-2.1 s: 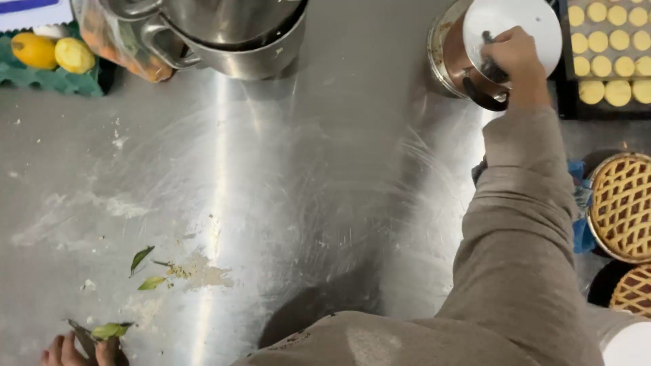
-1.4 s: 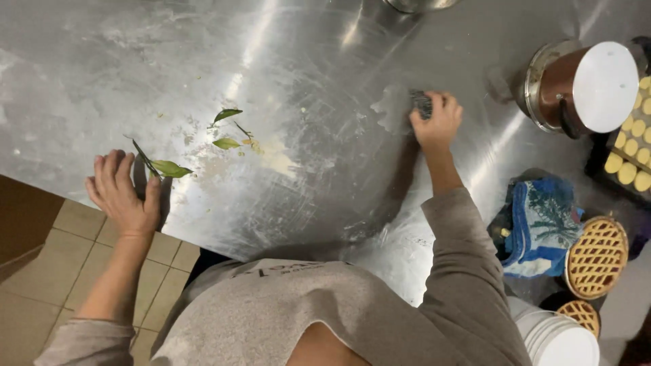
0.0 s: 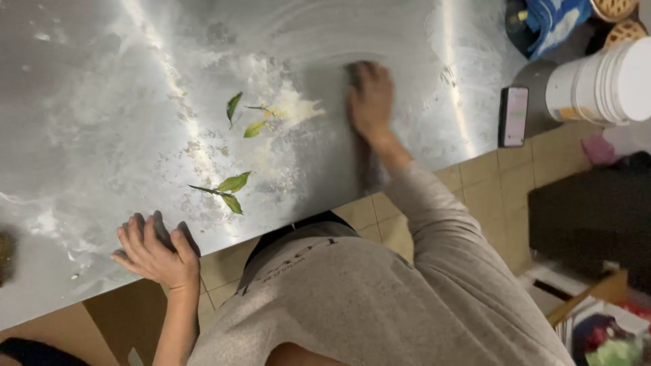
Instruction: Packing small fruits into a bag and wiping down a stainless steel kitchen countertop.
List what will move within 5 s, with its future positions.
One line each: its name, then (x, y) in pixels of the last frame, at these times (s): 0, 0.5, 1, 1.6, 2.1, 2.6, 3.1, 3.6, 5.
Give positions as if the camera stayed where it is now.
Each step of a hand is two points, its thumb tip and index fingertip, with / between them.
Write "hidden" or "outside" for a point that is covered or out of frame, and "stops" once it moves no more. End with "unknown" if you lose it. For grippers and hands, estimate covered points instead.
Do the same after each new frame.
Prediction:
steel wool scourer: (361, 73) (380, 116) (407, 149) (469, 121) (449, 62) (473, 47) outside outside outside
left hand: (172, 228)/(151, 216) (178, 229)/(151, 218) (208, 215)/(180, 202) (211, 219)/(186, 209) (207, 212)/(179, 202) (212, 204)/(184, 197) (299, 179)/(275, 171) (298, 175)/(275, 168) (235, 212)/(210, 200)
right hand: (351, 90)/(360, 65) (372, 130)/(383, 110) (397, 163)/(408, 144) (458, 129)/(474, 115) (437, 72)/(456, 53) (459, 56)/(475, 38) (423, 26)/outside outside outside

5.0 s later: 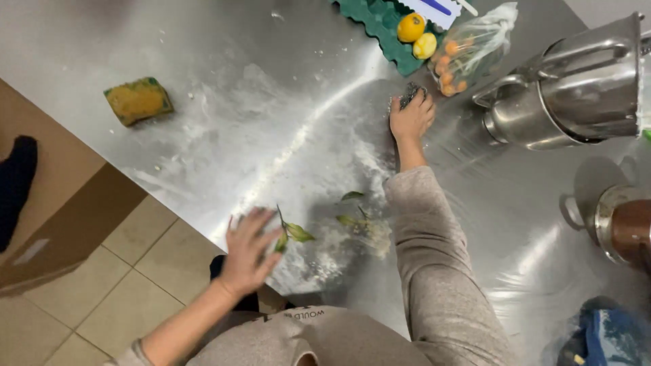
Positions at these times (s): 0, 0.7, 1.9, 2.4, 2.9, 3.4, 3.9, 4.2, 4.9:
steel wool scourer: (409, 97) (302, 12) (374, 104) (354, 115) outside outside outside outside outside
yellow and green sponge: (137, 101) (137, 101) (137, 101) (126, 98) (146, 112) hidden hidden hidden (180, 121)
left hand: (279, 248)/(278, 223) (125, 125)/(96, 82) (125, 130)/(93, 84) (123, 127)/(91, 84) (120, 135)/(119, 104) outside outside outside outside
right hand: (394, 98)/(423, 88) (293, 21)/(309, 5) (365, 115)/(378, 97) (345, 126)/(362, 109) (123, 7)/outside (3, 45)/outside (22, 31)/(7, 4) (10, 23)/outside outside

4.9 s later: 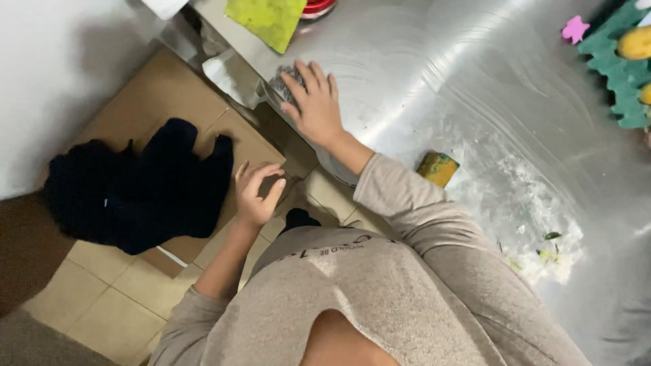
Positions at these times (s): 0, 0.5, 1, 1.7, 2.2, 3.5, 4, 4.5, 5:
steel wool scourer: (287, 83) (435, 205) (389, 187) (486, 190) (367, 101) (491, 136) (431, 106) (406, 65) (409, 34)
left hand: (280, 178)/(273, 165) (320, 165)/(320, 153) (311, 167)/(312, 161) (324, 147)/(326, 140) (345, 102)/(344, 81) stops
right hand: (285, 103)/(284, 73) (426, 213)/(441, 198) (380, 205)/(384, 184) (469, 195)/(492, 186) (363, 125)/(376, 99) (461, 137)/(485, 127) (426, 122)/(450, 103) (402, 85)/(421, 62) (400, 56)/(420, 32)

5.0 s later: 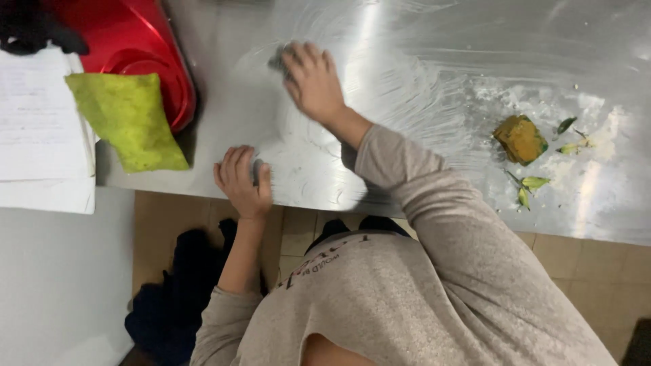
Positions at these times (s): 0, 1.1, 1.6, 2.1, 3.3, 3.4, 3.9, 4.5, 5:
steel wool scourer: (285, 59) (435, 100) (450, 139) (412, 137) (452, 211) (437, 210) (420, 212) (441, 206) (576, 201)
twig with green leaves: (526, 187) (526, 187) (526, 187) (526, 187) (526, 187) (526, 187) (526, 187) (526, 187) (605, 187)
left hand: (265, 163)/(252, 149) (272, 162)/(260, 149) (273, 160)/(262, 150) (272, 162)/(259, 151) (272, 165)/(258, 153) (273, 165)/(259, 153) (273, 166)/(256, 154) (275, 170)/(259, 159) (283, 183)/(271, 172)
right hand: (293, 81)/(293, 50) (411, 127)/(424, 101) (428, 160)/(441, 136) (408, 157)/(410, 136) (441, 225)/(439, 209) (432, 224)/(426, 207) (431, 230)/(417, 214) (433, 223)/(438, 204) (562, 209)/(573, 194)

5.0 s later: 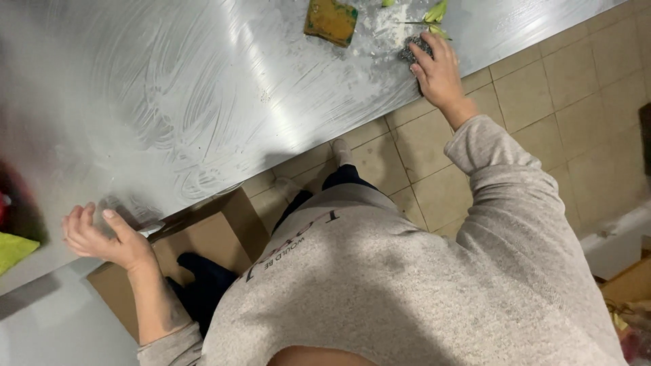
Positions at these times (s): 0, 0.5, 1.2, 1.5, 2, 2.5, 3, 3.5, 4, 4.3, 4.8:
steel wool scourer: (417, 50) (461, 20) (463, 21) (384, 24) outside outside outside outside (356, 35) outside outside
yellow and green sponge: (331, 20) (331, 20) (342, 25) (326, 34) (286, 82) (289, 72) (285, 86) (284, 103) (285, 103) (280, 95) (264, 109)
twig with green leaves: (432, 19) (443, 10) (446, 8) (371, 31) (380, 76) stops
dark green leaf: outside outside outside outside outside outside outside outside (366, 46) (372, 47) (372, 47)
light green leaf: (388, 3) (388, 3) (388, 3) (388, 3) (388, 3) (388, 3) (388, 3) (388, 3) (362, 58) stops
left hand: (108, 209)/(96, 206) (261, 125)/(255, 114) (336, 36)/outside (334, 55)/(320, 7) (305, 91)/(273, 66) (311, 82)/(277, 54) (305, 91)/(270, 68) (307, 110)/(268, 93) (307, 109)/(269, 93) (297, 105)/(264, 87) (277, 113)/(242, 105)
right hand: (411, 66)/(411, 45) (460, 29)/(463, 11) (455, 40)/(462, 11) (395, 36)/(387, 10) outside outside outside outside (370, 27)/(349, 37) outside outside

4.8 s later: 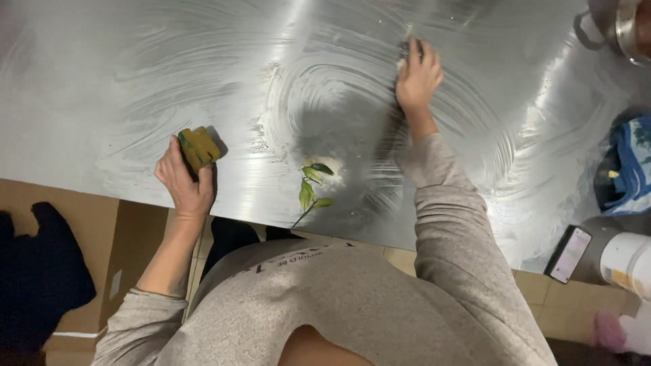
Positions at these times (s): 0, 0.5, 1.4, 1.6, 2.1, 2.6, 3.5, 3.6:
steel wool scourer: (411, 49) (313, 88) (261, 111) (297, 29) (282, 165) (389, 123) (315, 130) (332, 141)
left hand: (205, 161)/(172, 136) (200, 167)/(166, 146) (202, 171)/(168, 144) (201, 172)/(168, 145) (202, 171)/(165, 148) (203, 167)/(167, 145) stops
right hand: (405, 62)/(415, 38) (317, 112)/(299, 95) (284, 117)/(255, 103) (299, 57)/(279, 34) (296, 169)/(272, 167) (384, 128)/(381, 112) (324, 149)/(309, 128) (342, 156)/(333, 133)

